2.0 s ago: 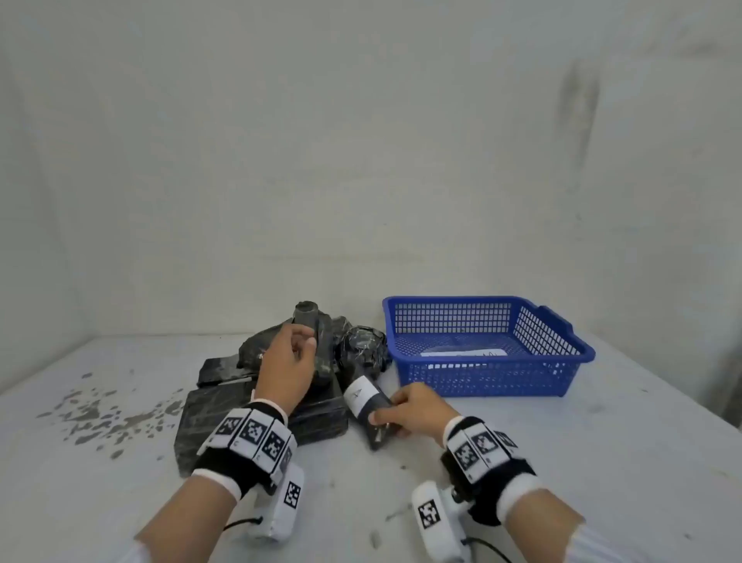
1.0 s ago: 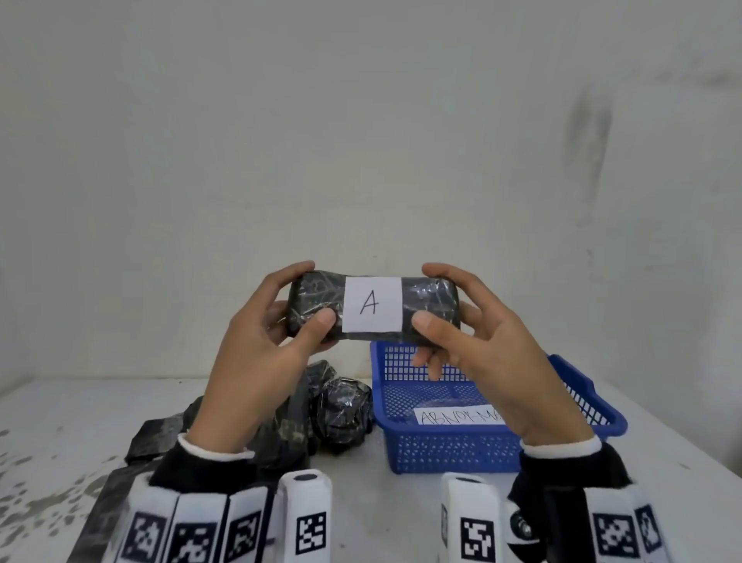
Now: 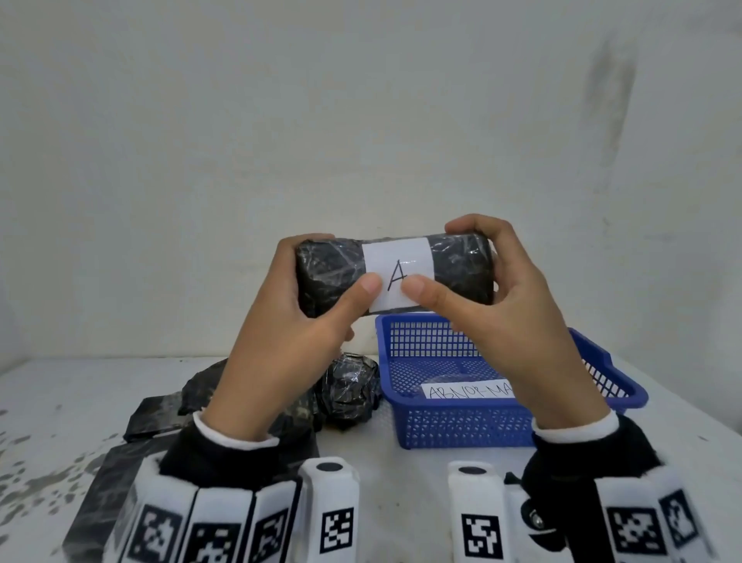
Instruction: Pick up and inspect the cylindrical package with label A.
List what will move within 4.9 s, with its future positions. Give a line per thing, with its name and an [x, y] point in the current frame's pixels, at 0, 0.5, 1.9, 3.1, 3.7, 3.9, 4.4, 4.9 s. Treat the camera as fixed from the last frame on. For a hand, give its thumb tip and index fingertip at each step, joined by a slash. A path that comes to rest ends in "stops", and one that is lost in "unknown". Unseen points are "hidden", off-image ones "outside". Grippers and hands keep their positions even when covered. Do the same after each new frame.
black cylindrical package with label A: [395, 274] [396, 280] [389, 268] [378, 261] [397, 261] [398, 263] [391, 256] [391, 266]
left hand: [378, 283]/[345, 243] [343, 253]/[349, 265] [347, 246]/[339, 244] [356, 267]/[313, 209] [321, 242]/[345, 258] [340, 244]/[318, 196] [384, 252]/[316, 184] [387, 250]/[330, 228]
right hand: [419, 284]/[447, 229] [464, 250]/[449, 244] [445, 238]/[432, 250] [447, 249]/[440, 211] [475, 240]/[465, 218] [470, 237]/[457, 223] [430, 278]/[457, 198] [414, 272]/[453, 217]

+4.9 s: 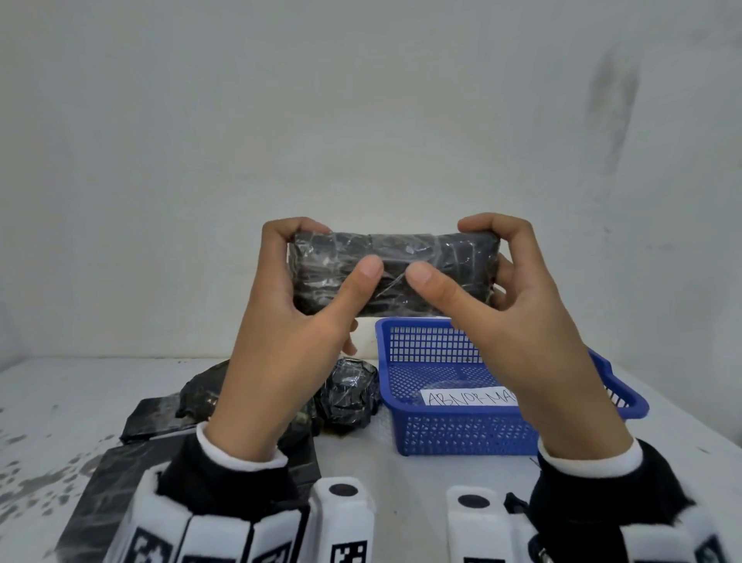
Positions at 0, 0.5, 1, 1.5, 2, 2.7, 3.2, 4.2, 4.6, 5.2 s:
black cylindrical package with label A: [394, 273] [393, 272] [382, 269] [400, 274] [401, 264] [398, 266] [400, 278] [408, 279] [392, 286] [402, 280]
left hand: [391, 256]/[333, 233] [382, 254]/[314, 229] [314, 242]/[337, 247] [379, 265]/[344, 245] [400, 252]/[342, 231] [341, 261]/[335, 220] [363, 263]/[348, 237] [377, 270]/[360, 236] [395, 271]/[367, 237] [400, 262]/[406, 234]
right hand: [418, 280]/[457, 224] [440, 261]/[454, 223] [467, 236]/[432, 246] [445, 262]/[441, 253] [427, 278]/[452, 232] [471, 251]/[457, 207] [459, 242]/[454, 241] [421, 273]/[455, 246] [425, 273]/[404, 238] [415, 265]/[401, 243]

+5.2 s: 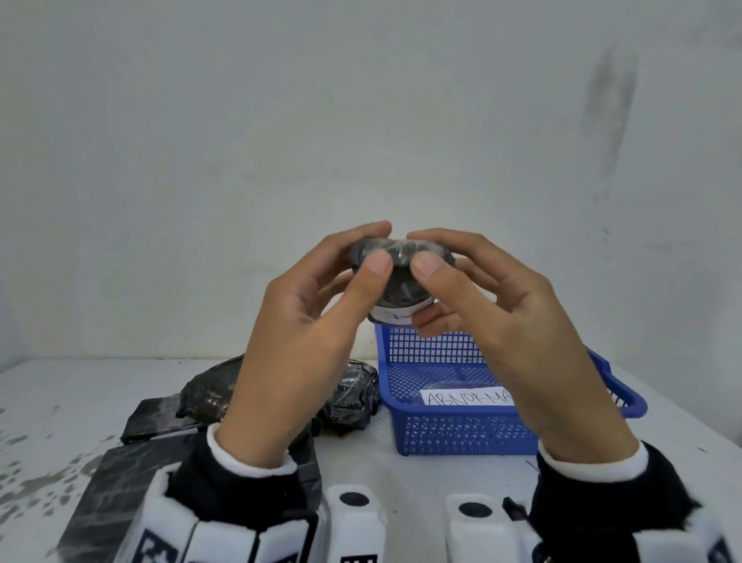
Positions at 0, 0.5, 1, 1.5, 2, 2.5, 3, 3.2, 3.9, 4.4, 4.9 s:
black cylindrical package with label A: [400, 280] [387, 277] [389, 259] [398, 279] [400, 293] [397, 310] [397, 302] [396, 296] [395, 269] [405, 272] [405, 295]
left hand: [398, 261]/[404, 234] [375, 285]/[375, 254] [378, 277]/[368, 228] [391, 276]/[385, 246] [391, 275]/[391, 255] [389, 273]/[395, 254] [398, 267]/[391, 267] [389, 265]/[391, 281] [380, 284]/[365, 247] [388, 287]/[387, 255] [387, 284]/[386, 267]
right hand: [413, 264]/[400, 243] [394, 304]/[398, 247] [411, 306]/[424, 216] [416, 283]/[399, 242] [418, 282]/[404, 252] [415, 276]/[414, 234] [417, 279]/[408, 252] [422, 278]/[405, 260] [398, 306]/[419, 223] [402, 290]/[430, 219] [419, 288]/[416, 237]

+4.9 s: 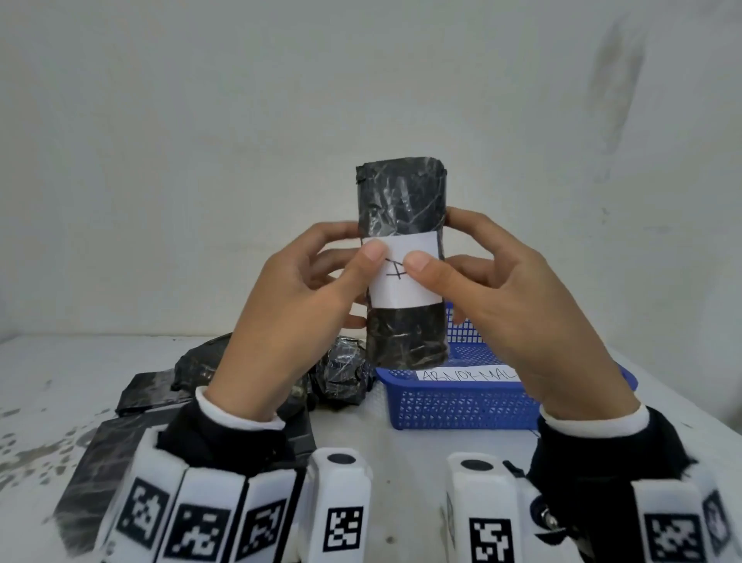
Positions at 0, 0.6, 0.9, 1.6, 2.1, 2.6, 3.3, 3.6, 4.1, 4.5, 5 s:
black cylindrical package with label A: [403, 265] [398, 290] [392, 289] [376, 234] [394, 235] [388, 243] [399, 249] [383, 220] [384, 246] [391, 250] [436, 265]
left hand: [385, 253]/[384, 236] [391, 249]/[390, 237] [403, 244]/[393, 227] [349, 225]/[311, 161] [390, 257]/[327, 187] [374, 232]/[332, 212] [321, 206]/[343, 224] [327, 212]/[302, 167] [336, 204]/[322, 213] [363, 222]/[336, 225] [390, 245]/[375, 244]
right hand: [418, 255]/[415, 206] [413, 242]/[404, 222] [418, 236]/[398, 232] [426, 234]/[416, 203] [413, 257]/[442, 175] [424, 251]/[436, 200] [457, 229]/[445, 192] [437, 252]/[449, 168] [449, 239]/[437, 193] [448, 219]/[441, 221] [508, 250]/[507, 208]

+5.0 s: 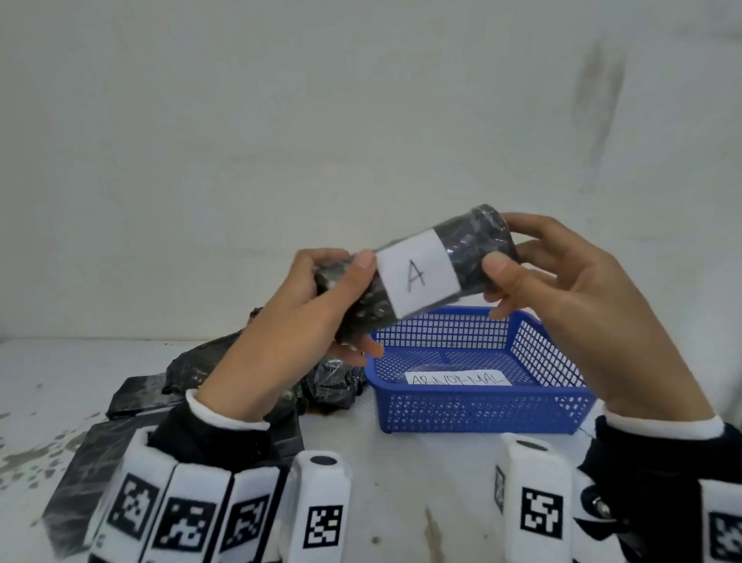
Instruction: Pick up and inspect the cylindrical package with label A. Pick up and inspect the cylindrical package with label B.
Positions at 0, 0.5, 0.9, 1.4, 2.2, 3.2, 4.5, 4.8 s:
black cylindrical package with label A: [415, 273] [533, 458] [547, 445] [547, 446] [499, 446] stops
black cylindrical package with label B: [282, 400] [282, 400] [282, 400] [249, 388] [352, 322] [347, 258] [352, 263] [353, 263]
left hand: [372, 254]/[360, 252] [335, 350]/[337, 363] [251, 377]/[246, 380] [292, 394]/[245, 372] [270, 324]/[303, 333] [323, 243]/[287, 205] [323, 241]/[300, 229] [295, 233]/[305, 235]
right hand: [485, 259]/[484, 219] [583, 438]/[580, 432] [591, 445]/[595, 446] [586, 430]/[606, 463] [417, 328]/[429, 235] [425, 256]/[420, 213] [397, 252]/[408, 208] [431, 234]/[419, 210]

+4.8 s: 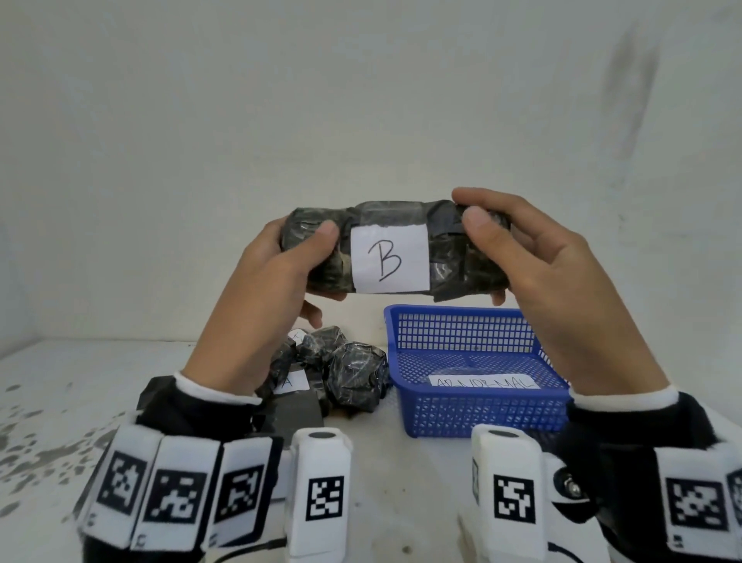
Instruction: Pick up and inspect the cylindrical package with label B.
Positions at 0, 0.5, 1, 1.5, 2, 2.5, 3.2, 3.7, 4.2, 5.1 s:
black cylindrical package with label B: [394, 248] [404, 252] [413, 239] [395, 235] [407, 245] [410, 245] [432, 214] [417, 220] [423, 235] [422, 236]
left hand: [326, 225]/[334, 230] [389, 233]/[337, 212] [376, 221]/[340, 203] [335, 199]/[320, 191] [355, 211]/[345, 221] [398, 227]/[338, 214] [379, 235]/[369, 180] [342, 219]/[347, 187] [391, 240]/[353, 204] [394, 224]/[332, 198]
right hand: [468, 224]/[454, 200] [451, 221]/[454, 205] [470, 209]/[480, 174] [492, 207]/[452, 200] [475, 201]/[469, 227] [418, 255]/[467, 238] [500, 202]/[530, 150] [504, 205]/[504, 153] [481, 212]/[486, 185] [425, 229]/[499, 173]

